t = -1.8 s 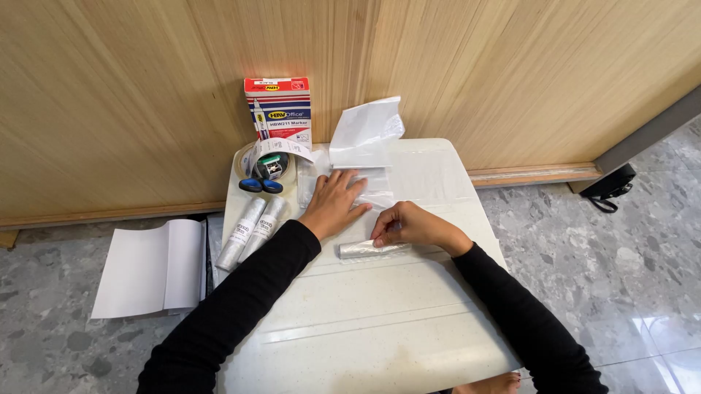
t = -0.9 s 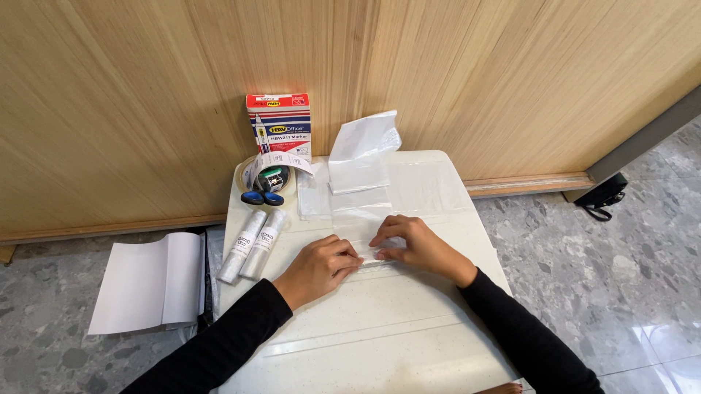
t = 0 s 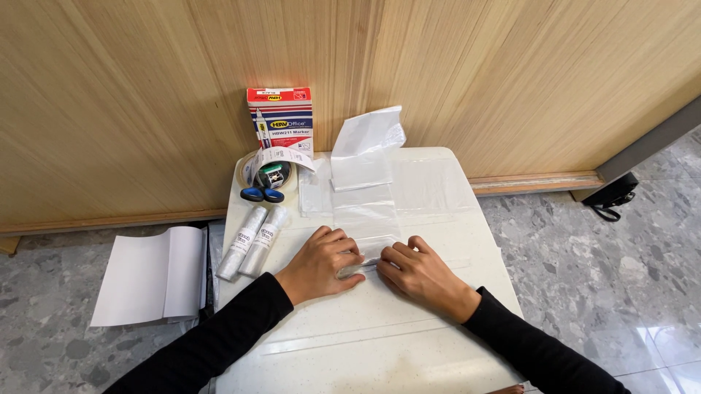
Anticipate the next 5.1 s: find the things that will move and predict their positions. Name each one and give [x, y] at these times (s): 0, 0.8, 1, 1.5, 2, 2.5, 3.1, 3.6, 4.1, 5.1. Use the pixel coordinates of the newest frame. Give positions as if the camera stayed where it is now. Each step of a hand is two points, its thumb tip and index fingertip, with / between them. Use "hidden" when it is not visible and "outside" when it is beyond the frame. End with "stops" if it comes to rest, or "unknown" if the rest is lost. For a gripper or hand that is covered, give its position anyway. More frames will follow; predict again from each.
left hand: [362, 275]/[358, 264] [363, 262]/[358, 261] [361, 260]/[358, 258] [358, 256]/[357, 255] [352, 250]/[367, 249] [344, 245]/[364, 250] [364, 255]/[363, 249] [357, 257]/[358, 251] [344, 254]/[352, 249] [341, 241]/[346, 241]
right hand: [381, 267]/[388, 271] [380, 266]/[383, 254] [381, 265]/[382, 253] [386, 248]/[384, 247] [387, 246]/[385, 241] [380, 251]/[379, 249] [385, 250]/[383, 243] [383, 250]/[386, 247] [381, 250]/[378, 244] [385, 239]/[392, 243]

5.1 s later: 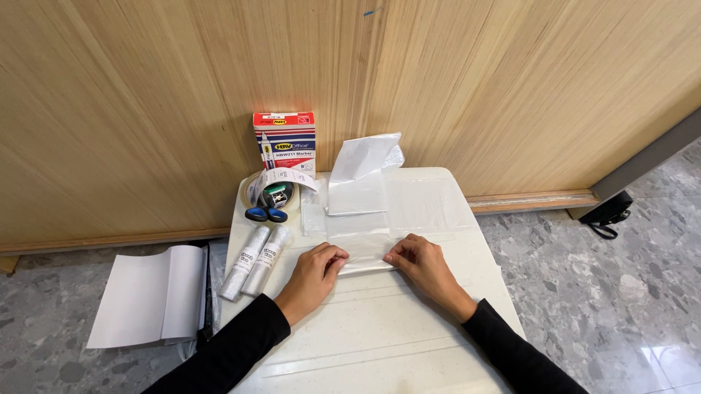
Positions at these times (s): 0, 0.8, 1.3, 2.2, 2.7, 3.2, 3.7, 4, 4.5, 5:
left hand: [342, 261]/[347, 261] [343, 267]/[358, 271] [355, 273]/[357, 269] [347, 271]/[352, 265] [335, 265]/[353, 263] [348, 281]/[353, 266] [345, 268]/[351, 264] [346, 268]/[348, 262] [339, 267]/[352, 257] [335, 272]/[353, 258]
right hand: [386, 259]/[392, 264] [387, 261]/[401, 258] [380, 270]/[384, 263] [382, 265]/[383, 262] [385, 260]/[386, 260] [384, 257]/[385, 255] [376, 264]/[378, 261] [378, 263]/[380, 261] [380, 262]/[383, 261] [381, 256]/[386, 256]

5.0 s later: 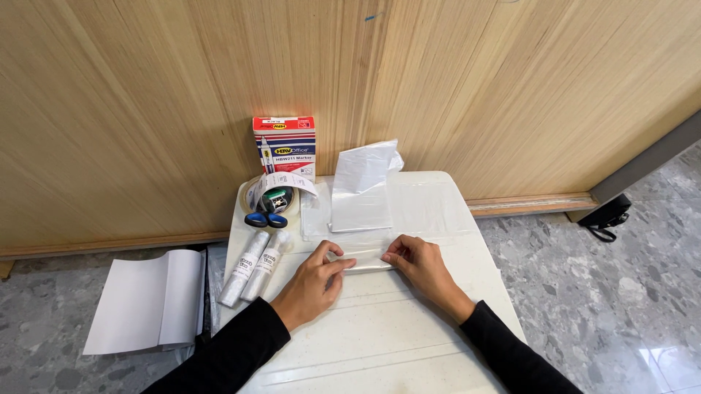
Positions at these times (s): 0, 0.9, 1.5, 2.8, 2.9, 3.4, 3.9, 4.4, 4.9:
left hand: [337, 276]/[354, 263] [349, 275]/[352, 268] [350, 275]/[351, 270] [366, 267]/[368, 268] [367, 268]/[370, 268] [366, 272]/[370, 268] [343, 270]/[360, 269] [340, 280]/[357, 266] [352, 280]/[359, 268]
right hand: [383, 260]/[388, 260] [393, 268]/[394, 262] [375, 272]/[376, 268] [380, 268]/[382, 264] [388, 269]/[390, 261] [380, 267]/[379, 265] [385, 263]/[384, 261] [391, 264]/[391, 259] [373, 277]/[373, 272]

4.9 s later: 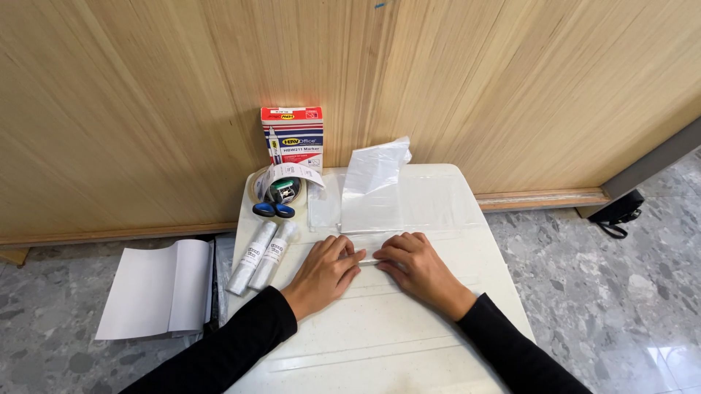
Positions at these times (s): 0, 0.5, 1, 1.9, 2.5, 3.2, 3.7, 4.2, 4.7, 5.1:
left hand: [357, 267]/[364, 256] [352, 264]/[359, 255] [342, 260]/[364, 254] [354, 265]/[360, 256] [354, 267]/[358, 259] [351, 270]/[355, 263] [351, 271]/[354, 262] stops
right hand: [379, 265]/[379, 260] [388, 262]/[387, 256] [394, 254]/[392, 254] [400, 191]/[402, 162] [366, 136]/[370, 134] [357, 154]/[360, 136] [352, 180]/[349, 169] [377, 270]/[374, 266] [392, 273]/[390, 263] [406, 267]/[403, 248]

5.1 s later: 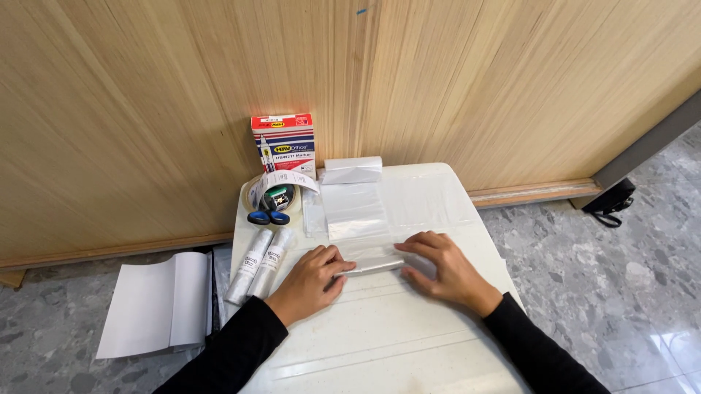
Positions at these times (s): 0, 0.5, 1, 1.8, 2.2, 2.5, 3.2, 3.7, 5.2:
right hand: [401, 270]/[397, 251] [387, 253]/[382, 229] [417, 281]/[412, 245] [417, 279]/[418, 243] [412, 283]/[419, 237] [413, 283]/[417, 240] [415, 282]/[410, 259] [410, 287]/[402, 263] [408, 287]/[405, 251]

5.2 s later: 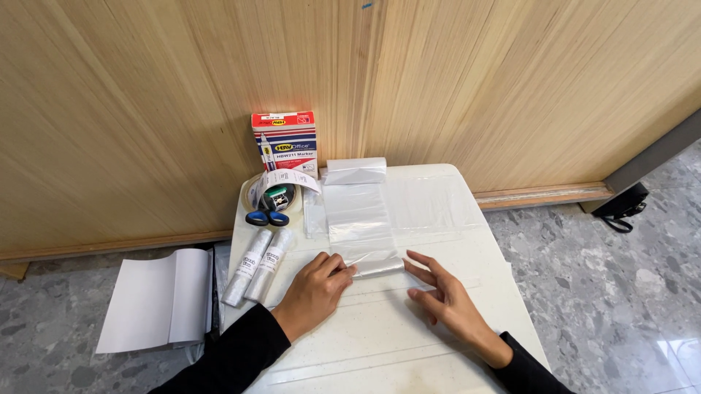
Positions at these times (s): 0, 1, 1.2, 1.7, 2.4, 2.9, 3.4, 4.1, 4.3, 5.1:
right hand: [411, 292]/[408, 254] [389, 276]/[384, 271] [375, 278]/[373, 269] [378, 270]/[381, 265] [387, 261]/[387, 262] [369, 279]/[370, 271] [403, 269]/[403, 260] [379, 268]/[377, 266] [380, 267]/[376, 265] [396, 269]/[397, 264]

